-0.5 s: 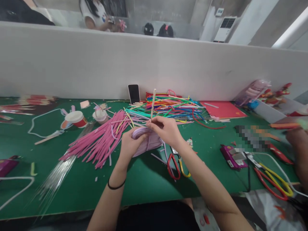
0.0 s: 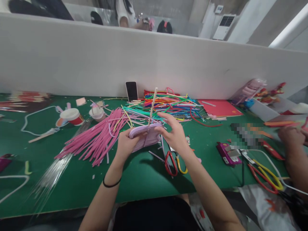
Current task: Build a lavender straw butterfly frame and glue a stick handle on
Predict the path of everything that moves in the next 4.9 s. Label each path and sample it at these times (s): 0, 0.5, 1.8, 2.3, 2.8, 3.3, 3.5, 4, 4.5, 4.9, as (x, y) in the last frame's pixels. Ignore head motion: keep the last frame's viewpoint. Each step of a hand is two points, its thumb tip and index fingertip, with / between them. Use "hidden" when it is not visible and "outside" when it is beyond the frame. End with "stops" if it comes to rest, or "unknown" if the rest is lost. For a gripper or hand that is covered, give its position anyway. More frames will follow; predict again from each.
lavender butterfly frame: (145, 136) (151, 127) (166, 115) (165, 115) (164, 113) (148, 123) (144, 117) (142, 119) (153, 134) (154, 140)
wooden stick handle: (153, 107) (178, 174) (150, 161) (152, 162) (155, 160) (160, 163) (161, 151) (159, 153) (184, 129) (161, 107)
left hand: (146, 134)/(145, 130) (148, 139)/(157, 134) (158, 147)/(159, 151) (158, 148)/(160, 151) (158, 143)/(161, 143) (141, 124)/(144, 120) (132, 120)/(139, 117) (138, 125)/(138, 119) (148, 137)/(153, 130) (147, 136)/(145, 131)
right hand: (157, 125)/(158, 118) (168, 130)/(166, 130) (165, 134)/(167, 127) (159, 136)/(160, 130) (161, 132)/(161, 127) (159, 146)/(154, 147) (157, 148)/(152, 147) (156, 150)/(150, 149) (170, 133)/(163, 129) (156, 117)/(153, 120)

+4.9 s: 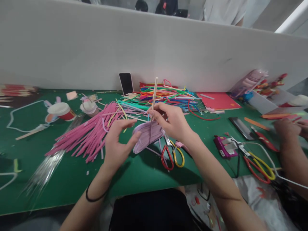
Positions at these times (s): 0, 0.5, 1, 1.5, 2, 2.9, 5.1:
lavender butterfly frame: (147, 135) (157, 130) (155, 125) (155, 128) (154, 128) (152, 130) (133, 149)
wooden stick handle: (154, 100) (159, 100) (174, 104) (181, 116) (182, 115) (177, 105) (116, 108)
pink hot glue gun: (184, 144) (184, 144) (212, 135) (189, 146) (185, 145) (183, 137) (163, 140)
left hand: (139, 132)/(137, 126) (152, 130)/(155, 127) (153, 134)/(154, 135) (157, 136)/(158, 137) (157, 136)/(157, 139) (152, 132)/(153, 129) (135, 109)/(140, 129)
right hand: (148, 111)/(146, 114) (188, 151)/(190, 145) (200, 141)/(197, 141) (178, 151)/(174, 145) (176, 150)/(172, 146) (176, 144)/(172, 138) (158, 148)/(159, 144)

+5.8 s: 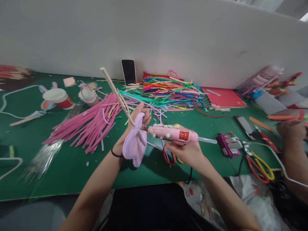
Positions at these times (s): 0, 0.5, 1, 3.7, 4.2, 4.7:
lavender butterfly frame: (135, 142) (137, 143) (148, 145) (138, 160) (140, 158) (142, 155)
wooden stick handle: (117, 96) (125, 100) (173, 117) (155, 98) (162, 102) (168, 106)
pink hot glue gun: (174, 134) (171, 133) hidden (179, 134) (188, 134) (191, 136)
left hand: (143, 101)/(144, 123) (147, 101)/(146, 123) (155, 106)/(154, 125) (156, 121)/(149, 130) unknown

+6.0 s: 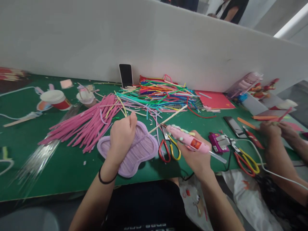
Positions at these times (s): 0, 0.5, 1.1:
lavender butterfly frame: (131, 148) (126, 146) (124, 144)

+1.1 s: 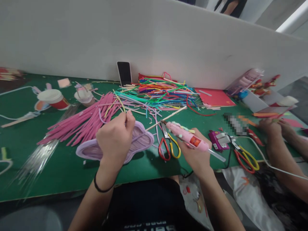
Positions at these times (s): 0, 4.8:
pink hot glue gun: (188, 137) (195, 126)
right hand: (179, 137)/(187, 144) (182, 126)/(183, 130)

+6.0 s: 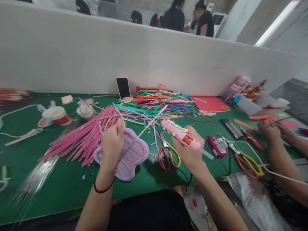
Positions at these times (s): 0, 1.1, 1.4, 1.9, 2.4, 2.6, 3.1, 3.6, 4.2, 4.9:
lavender butterfly frame: (125, 153) (124, 154) (119, 151) (127, 155) (138, 142) (139, 137) (138, 137) (136, 139) (132, 148) (133, 148)
wooden stick handle: (153, 121) (154, 123) (146, 119) (142, 114) (142, 107) (141, 105) (147, 106) (140, 101) (135, 114) (135, 119)
pink hot glue gun: (181, 135) (192, 131) (176, 128) (171, 137) (174, 140) stops
left hand: (120, 122)/(123, 135) (120, 123)/(121, 136) (113, 121)/(113, 134) (121, 118)/(120, 132) (117, 121)/(124, 127) (134, 129)/(131, 128) (140, 141)/(138, 140) (128, 134)/(125, 129) (134, 140)/(132, 139) (136, 143)/(136, 138)
right hand: (175, 133)/(181, 141) (182, 130)/(185, 132) (180, 133)/(180, 130) (172, 137)/(173, 137) (148, 142)/(148, 141) (152, 134)/(150, 133) (147, 133)/(145, 125) (145, 135)/(141, 130) (151, 97)/(142, 90) (129, 99)/(126, 98)

